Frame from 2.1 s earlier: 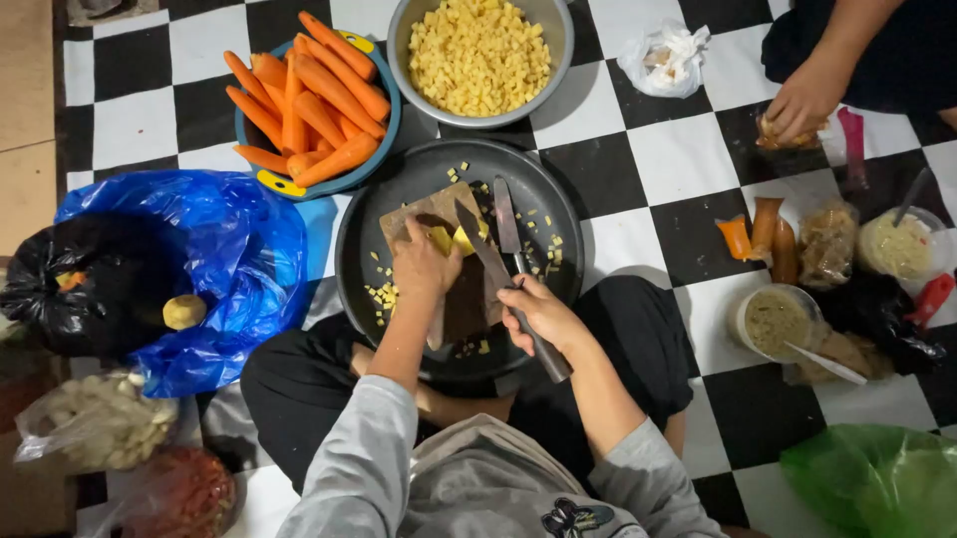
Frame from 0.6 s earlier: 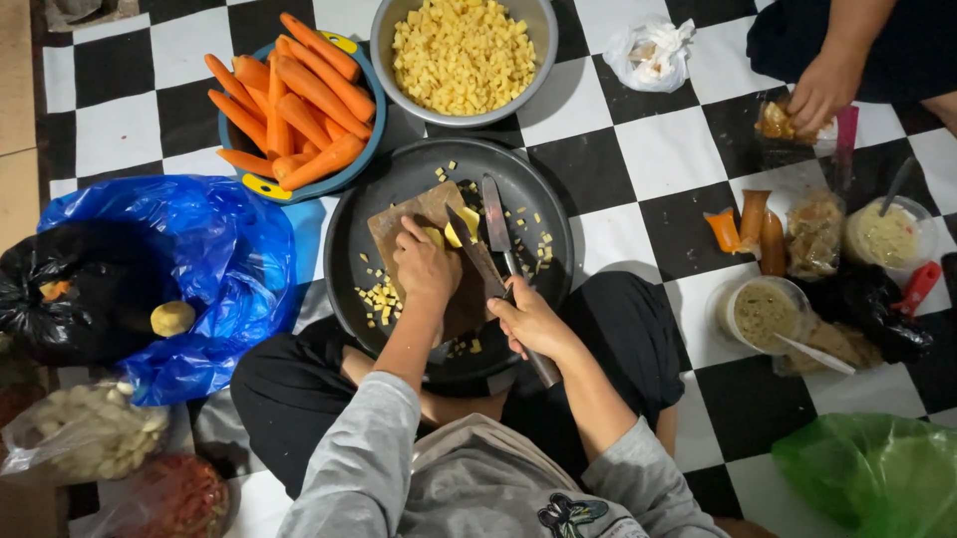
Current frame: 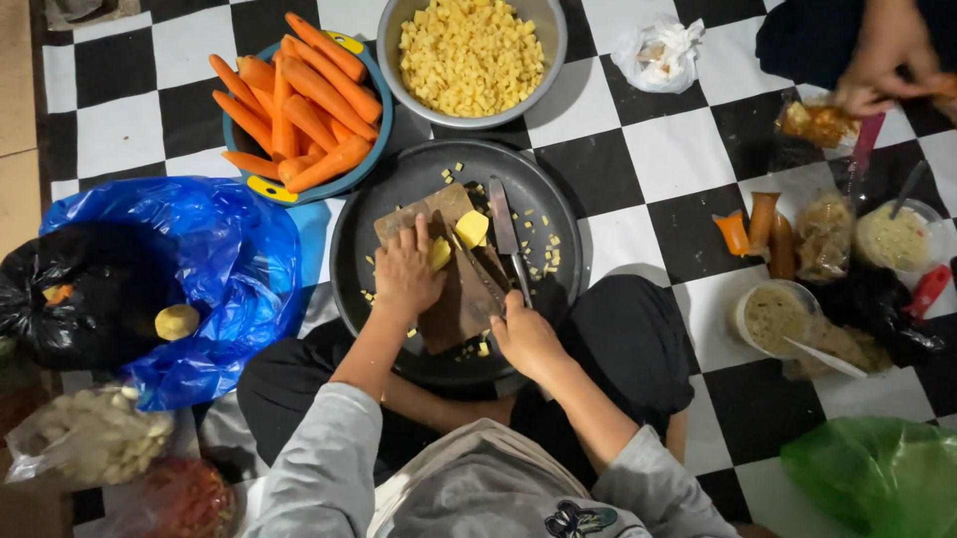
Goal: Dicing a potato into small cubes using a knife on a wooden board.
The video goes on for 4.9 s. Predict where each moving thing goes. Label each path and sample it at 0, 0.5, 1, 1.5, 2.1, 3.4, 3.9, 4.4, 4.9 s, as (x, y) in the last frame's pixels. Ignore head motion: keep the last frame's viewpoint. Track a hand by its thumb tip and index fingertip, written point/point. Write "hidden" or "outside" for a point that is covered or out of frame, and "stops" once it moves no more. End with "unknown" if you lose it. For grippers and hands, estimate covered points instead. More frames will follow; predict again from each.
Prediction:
left hand: (443, 275)/(417, 217) (452, 275)/(411, 238) (442, 272)/(418, 245) (442, 272)/(419, 242) (442, 271)/(418, 241) (444, 267)/(416, 242) stops
right hand: (497, 318)/(513, 306) (503, 322)/(522, 313) (503, 323)/(521, 316) (512, 327)/(529, 320) (492, 309)/(508, 296) (511, 329)/(528, 315) (495, 320)/(511, 309) (513, 330)/(529, 323) (487, 322)/(505, 304)

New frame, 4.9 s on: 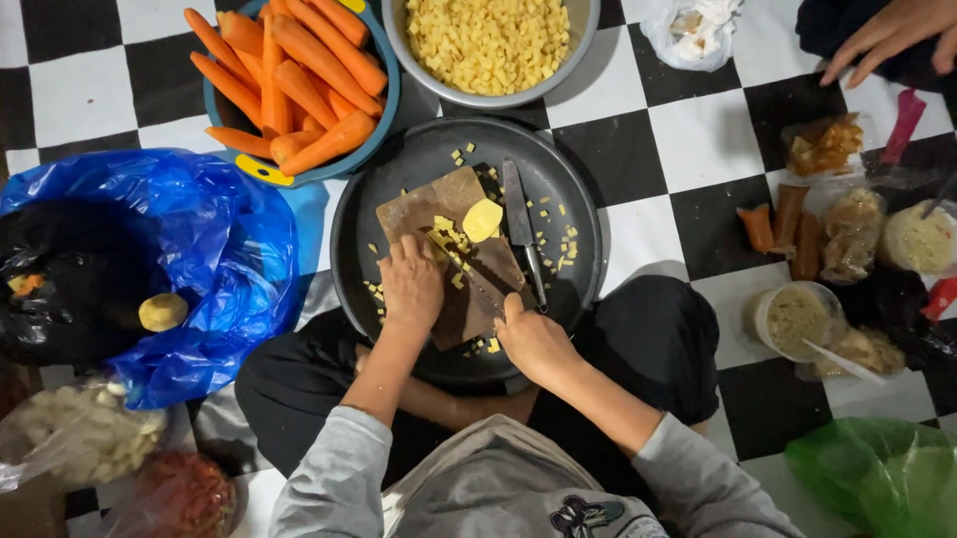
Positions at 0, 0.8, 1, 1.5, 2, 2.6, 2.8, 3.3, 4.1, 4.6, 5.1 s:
kitchen knife with dark blade and brown handle: (493, 290) (491, 293) (487, 291) (503, 302) (481, 291) (485, 297) (474, 295) (491, 301) (481, 310) (461, 302) (493, 305)
left hand: (440, 264)/(418, 237) (439, 264)/(410, 232) (421, 255)/(414, 235) (431, 260)/(415, 235) (421, 252)/(412, 240) (434, 263)/(412, 238) (418, 256)/(409, 242) (432, 264)/(408, 239) (422, 267)/(405, 247) (408, 265)/(407, 261) (414, 248)/(396, 231)
right hand: (499, 325)/(518, 304) (504, 324)/(518, 306) (495, 319)/(510, 299) (519, 335)/(535, 323) (494, 318)/(507, 293) (497, 327)/(512, 310) (488, 323)/(501, 303) (501, 334)/(519, 327) (497, 341)/(512, 333) (471, 325)/(487, 307) (516, 343)/(520, 335)

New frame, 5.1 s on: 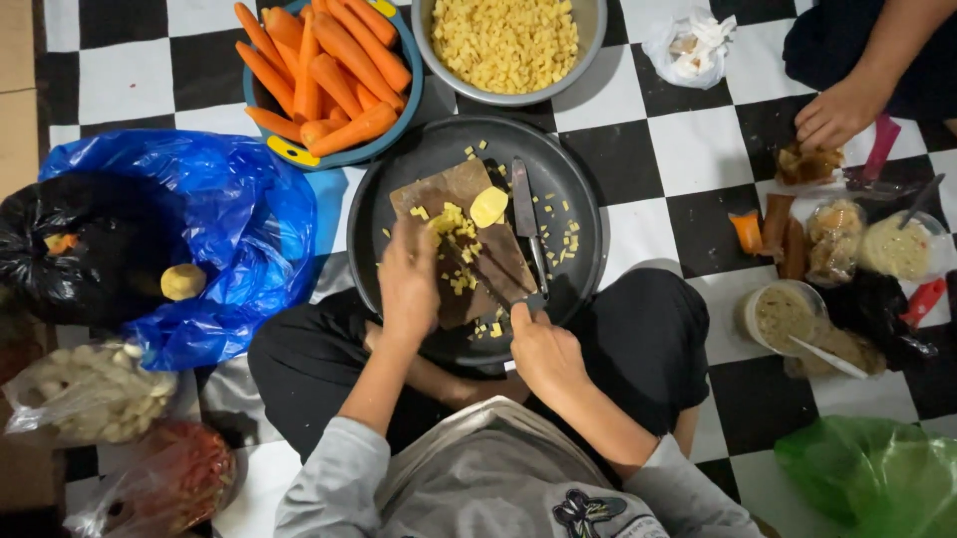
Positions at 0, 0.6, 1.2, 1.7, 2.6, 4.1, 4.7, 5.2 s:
kitchen knife with dark blade and brown handle: (501, 299) (556, 318) (464, 302) (473, 286) (514, 319) (488, 294) stops
peeled yellow potato half: (447, 230) (443, 236) (443, 236) (460, 232) (473, 226) stops
peeled yellow potato half: (487, 206) (490, 207) (381, 208) (375, 248) (419, 248) (426, 254) stops
left hand: (430, 236)/(411, 221) (503, 236)/(481, 210) (382, 214)/(378, 214) (376, 249)/(368, 253) (424, 255)/(410, 250) (439, 275)/(420, 237) (440, 265)/(416, 242) (432, 265)/(423, 238)
right hand: (522, 336)/(525, 328) (560, 364)/(570, 347) (475, 331)/(489, 321) (474, 328)/(488, 318) (527, 354)/(536, 351) (494, 325)/(506, 311) stops

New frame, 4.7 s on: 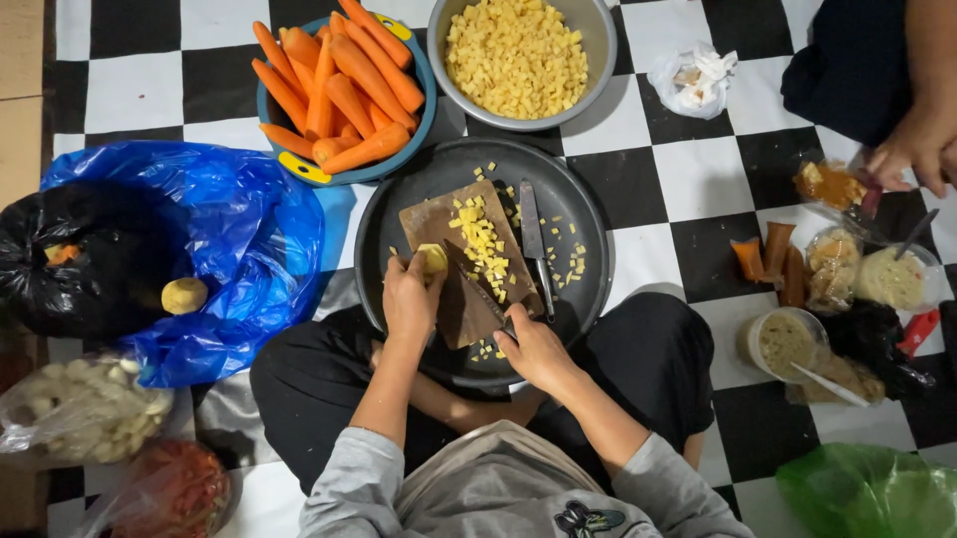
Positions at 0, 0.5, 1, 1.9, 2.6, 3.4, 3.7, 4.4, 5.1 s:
kitchen knife with dark blade and brown handle: (492, 305) (493, 308) (495, 308) (498, 299) (475, 291) (474, 295) (477, 295) (465, 285) (471, 302)
left hand: (446, 277)/(422, 253) (438, 277)/(430, 250) (451, 286)/(419, 237) (455, 275)/(414, 226) (449, 273)/(425, 237) (445, 270)/(425, 233) (443, 275)/(419, 236) (433, 278)/(420, 239) (420, 269)/(420, 240)
right hand: (500, 336)/(510, 323) (496, 338)/(506, 323) (497, 336)/(507, 324) (502, 329)/(512, 320) (493, 335)/(486, 301) (491, 347)/(486, 310) (493, 341)/(485, 308) (482, 331)/(474, 296) (490, 347)/(482, 315)

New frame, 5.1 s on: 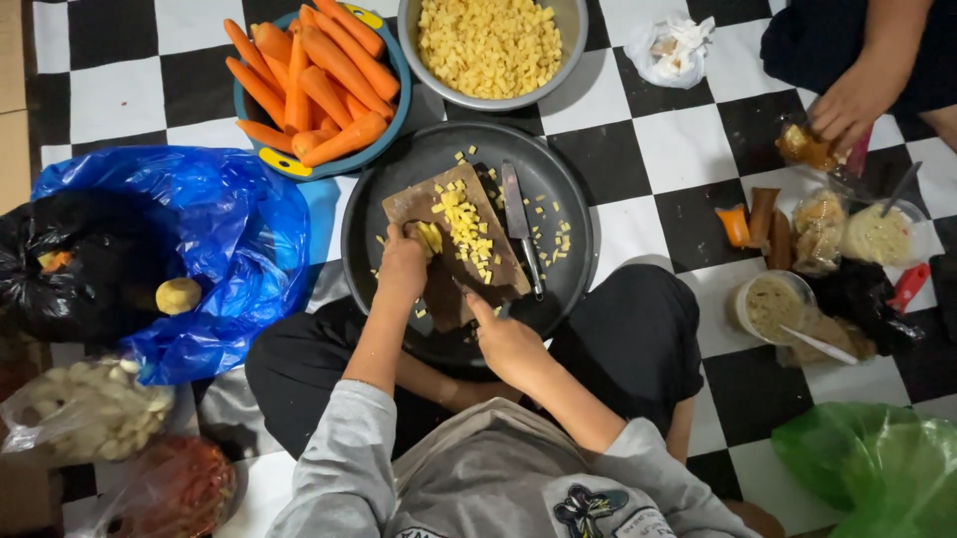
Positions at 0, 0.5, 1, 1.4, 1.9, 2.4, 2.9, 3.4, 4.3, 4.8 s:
kitchen knife with dark blade and brown handle: (461, 288) (454, 283) (449, 280) (449, 282) (470, 288) (445, 281) (443, 286) (454, 295) (494, 266) (487, 269)
left hand: (412, 259)/(409, 230) (424, 262)/(407, 231) (411, 261)/(410, 240) (410, 258)/(407, 233) (421, 256)/(395, 223) (414, 253)/(410, 236) (413, 254)/(415, 242) (413, 252)/(413, 247) (444, 229)/(386, 203) (430, 232)/(401, 194)
right hand: (482, 331)/(473, 301) (473, 328)/(465, 296) (464, 317)/(456, 288) (464, 319)/(456, 286) (486, 341)/(476, 308) (465, 325)/(458, 292) (463, 328)/(453, 289) (475, 340)/(464, 308) (499, 314)/(496, 273) (497, 316)/(493, 275)

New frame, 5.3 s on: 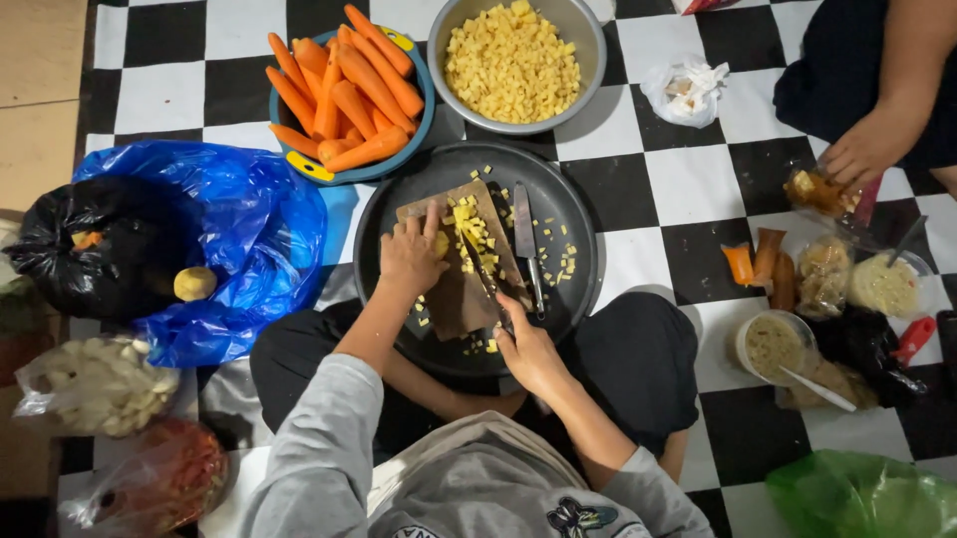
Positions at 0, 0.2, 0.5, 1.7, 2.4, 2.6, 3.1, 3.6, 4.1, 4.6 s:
kitchen knife with dark blade and brown handle: (489, 285) (482, 286) (475, 278) (470, 274) (474, 279) (471, 275) (480, 288) (470, 279) (460, 274) (476, 282)
left hand: (445, 266)/(430, 203) (445, 265)/(416, 225) (444, 260)/(421, 239) (443, 261)/(424, 239) (443, 265)/(419, 236) (440, 263)/(420, 239) (437, 266)/(419, 238) (436, 269)/(420, 239) (421, 252)/(418, 234) (438, 271)/(416, 231)
right hand: (496, 335)/(494, 296) (496, 325)/(490, 293) (493, 319)/(486, 292) (489, 311)/(479, 286) (496, 319)/(485, 294) (495, 315)/(483, 290) (506, 329)/(495, 305) (492, 320)/(480, 293) (480, 310)/(471, 283) (496, 324)/(486, 299)

